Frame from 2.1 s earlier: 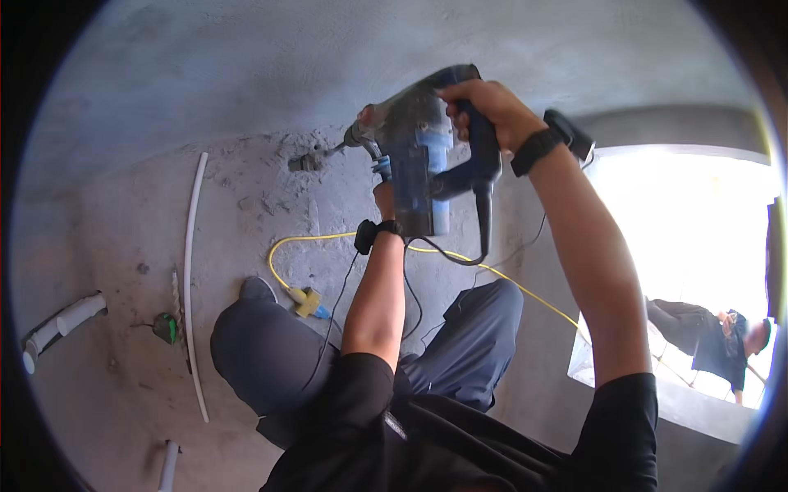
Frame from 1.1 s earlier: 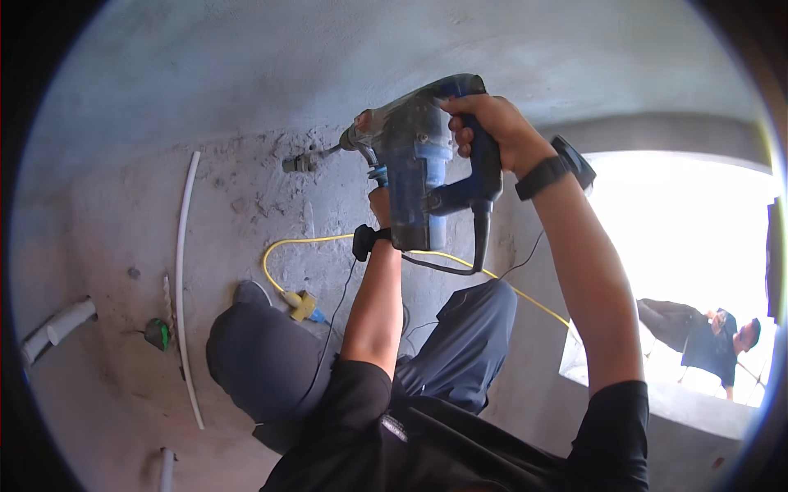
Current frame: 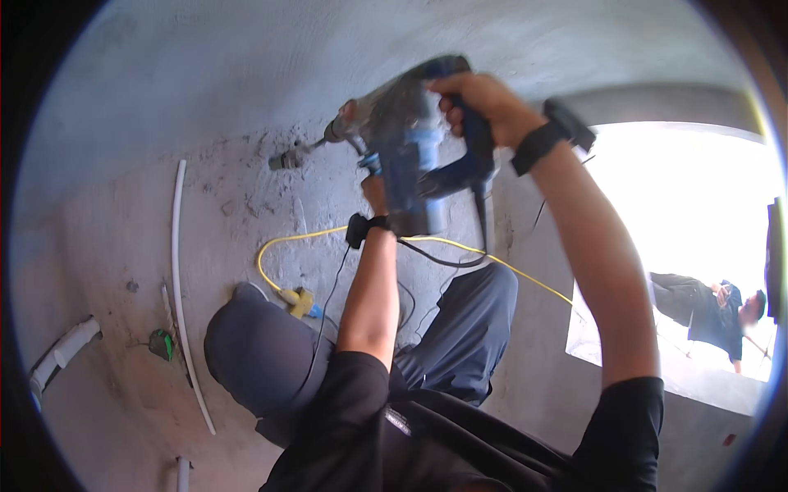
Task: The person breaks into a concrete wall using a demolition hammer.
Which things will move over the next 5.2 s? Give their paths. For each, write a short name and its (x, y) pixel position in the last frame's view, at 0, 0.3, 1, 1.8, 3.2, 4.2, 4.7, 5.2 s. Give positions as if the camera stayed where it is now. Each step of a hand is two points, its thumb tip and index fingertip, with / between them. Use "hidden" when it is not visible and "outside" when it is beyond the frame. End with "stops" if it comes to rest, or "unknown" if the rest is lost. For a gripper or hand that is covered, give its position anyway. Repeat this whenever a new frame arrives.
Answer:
blue and grey demolition hammer: (405, 134) (416, 128) (410, 131) (422, 128) (426, 142) (409, 150) (419, 147) (419, 155)
left hand: (393, 159)/(392, 162) (417, 159)/(408, 155) (419, 157)/(415, 160) (410, 147)/(417, 141) (403, 150)/(414, 151) (391, 153)/(404, 152) (395, 154)/(412, 154) (405, 150)/(424, 150)
right hand: (429, 78)/(438, 88) (436, 77)/(445, 88) (444, 83)/(452, 92) (441, 86)/(449, 98) (447, 87)/(457, 102) (432, 102)/(446, 121) (442, 109)/(459, 130) (447, 116)/(466, 140)

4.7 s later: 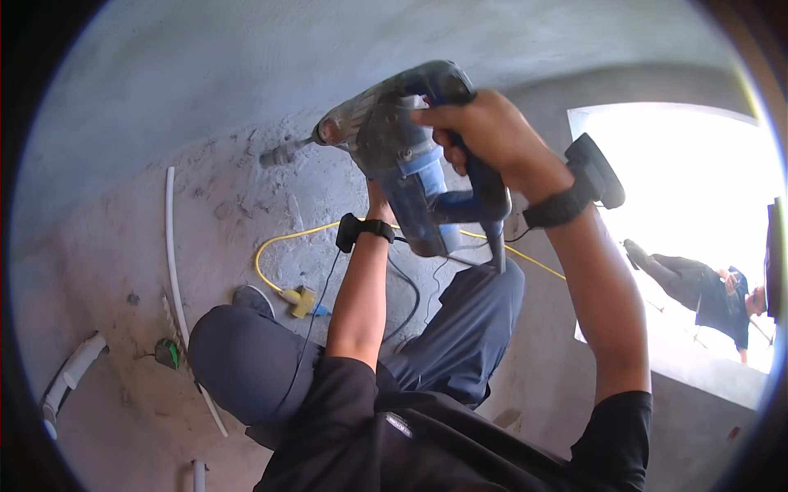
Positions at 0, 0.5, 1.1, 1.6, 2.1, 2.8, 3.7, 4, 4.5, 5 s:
blue and grey demolition hammer: (400, 150) (400, 158) (395, 156) (376, 141) (367, 162) (382, 154) (401, 162) (401, 164) (384, 168) (393, 159)
left hand: (379, 154)/(397, 152) (389, 150)/(409, 148) (390, 151)/(406, 150) (377, 156)/(385, 154) (396, 172)/(402, 168) (391, 155)/(404, 156) (392, 159)/(404, 160) (393, 160)/(405, 161) (397, 156)/(410, 158) (386, 158)/(400, 159)
right hand: (415, 116)/(434, 138) (421, 124)/(443, 148) (414, 128)/(436, 149) (391, 108)/(413, 129) (393, 136)/(423, 161) (394, 134)/(419, 155) (412, 137)/(437, 162) (415, 140)/(444, 165) (399, 139)/(419, 158) (406, 132)/(411, 150)

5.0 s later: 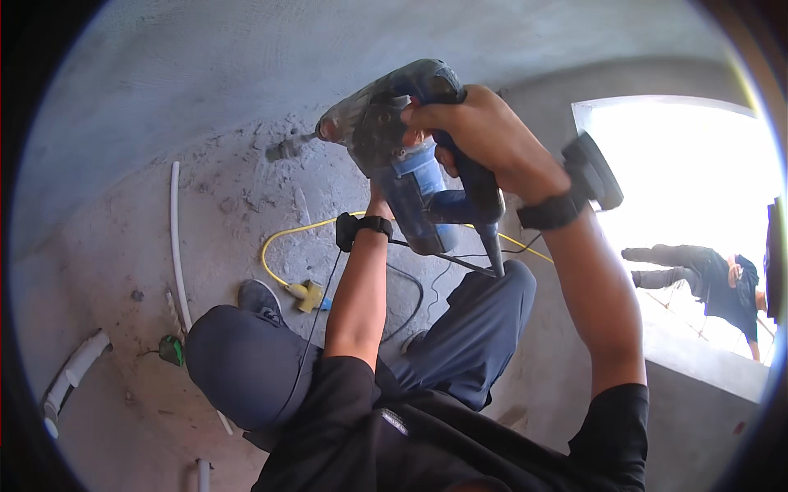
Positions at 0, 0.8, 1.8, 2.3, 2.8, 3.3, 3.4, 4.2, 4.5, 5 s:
blue and grey demolition hammer: (398, 149) (405, 134) (406, 146) (399, 158) (433, 152) (418, 197) (416, 199) (438, 141) (435, 107) (404, 90)
left hand: (391, 151)/(404, 153) (401, 148)/(414, 150) (396, 158)/(410, 159) (391, 167)/(403, 168) (422, 159)/(433, 160) (399, 182)/(408, 181) (398, 183)/(407, 182) (407, 173)/(408, 183) (396, 155)/(399, 151) (380, 150)/(371, 160)
right hand: (411, 115)/(416, 134) (412, 85)/(420, 112) (416, 94)/(412, 100) (422, 138)/(412, 132) (440, 125)/(430, 116) (452, 233)/(446, 203) (448, 235)/(441, 204) (517, 104)/(498, 109) (515, 34)/(495, 45) outside/(491, 2)

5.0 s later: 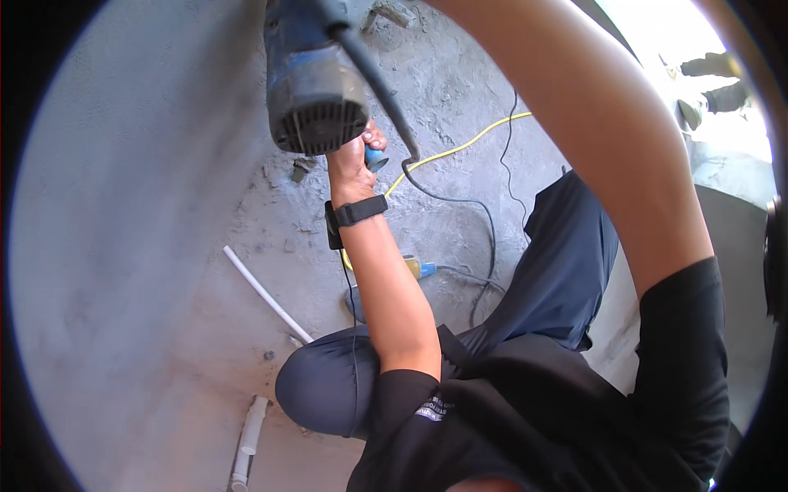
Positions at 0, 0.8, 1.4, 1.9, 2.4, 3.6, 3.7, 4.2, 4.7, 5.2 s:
blue and grey demolition hammer: (308, 49) (321, 106) (310, 118) (418, 142) (417, 135) (374, 110) (382, 105) (375, 100) (375, 77) (380, 76)
left hand: (357, 100)/(358, 114) (355, 145)/(365, 141) (361, 137)/(367, 122) (420, 161)/(424, 158) (424, 164)/(428, 160) (388, 151)/(393, 147) (390, 147)/(395, 143) (378, 138)/(383, 135) (371, 122)/(375, 121) (376, 121)/(379, 120)
right hand: outside (243, 35)/(245, 56) (234, 35)/(242, 58) (473, 88)/(426, 65) (477, 78)/(443, 58) outside/(388, 13) outside/(394, 7) outside/(391, 10) outside outside

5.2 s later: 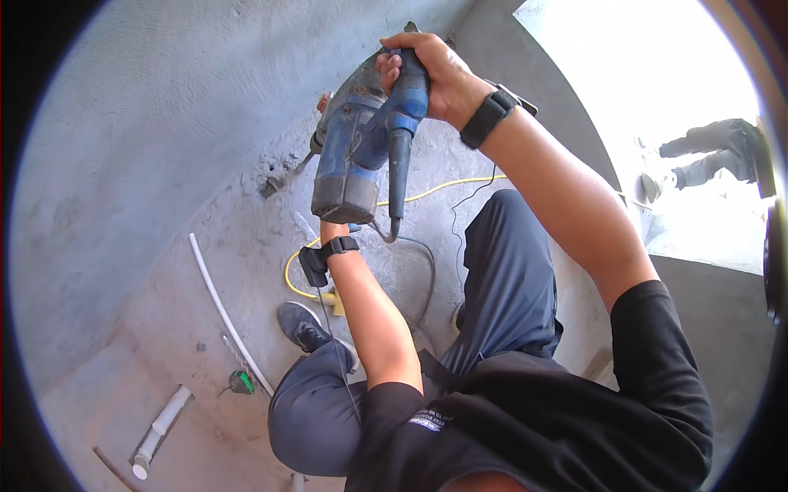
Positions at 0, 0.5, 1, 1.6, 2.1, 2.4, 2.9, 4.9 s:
blue and grey demolition hammer: (353, 117) (360, 112) (364, 126) (375, 156) (397, 168) (403, 174) (406, 182) (379, 146)
left hand: (342, 154)/(345, 154) (341, 155)/(345, 155) (342, 165)/(345, 165) (352, 193)/(351, 193) (368, 208)/(364, 208) (370, 212)/(369, 217) (379, 212)/(375, 218) unknown
right hand: (383, 39)/(391, 48) (387, 30)/(390, 43) (401, 51)/(403, 64) (409, 93)/(411, 106) (446, 110)/(443, 129) (453, 125)/(454, 141) (456, 152)/(457, 154) (423, 99)/(424, 105)

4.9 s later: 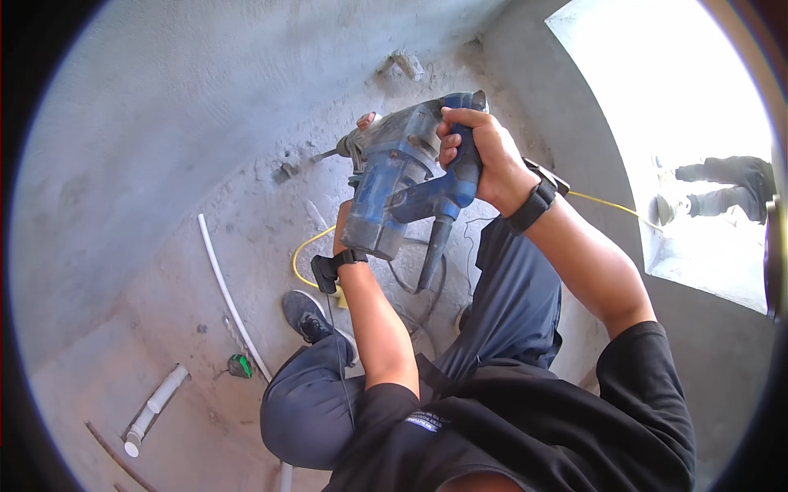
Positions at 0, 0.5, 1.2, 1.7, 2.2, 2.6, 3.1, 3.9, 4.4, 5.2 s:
blue and grey demolition hammer: (398, 154) (407, 158) (416, 169) (421, 176) (429, 175) (427, 182) (428, 183) (423, 177) (432, 181) (432, 186)
right hand: (446, 109)/(447, 115) (454, 111)/(458, 120) (471, 138)/(473, 140) (475, 147)/(479, 146) (478, 158)/(480, 154) (475, 168)/(479, 162) (474, 168)/(477, 163) (475, 163)/(478, 158) (480, 168)/(482, 163) (481, 176)/(483, 172)

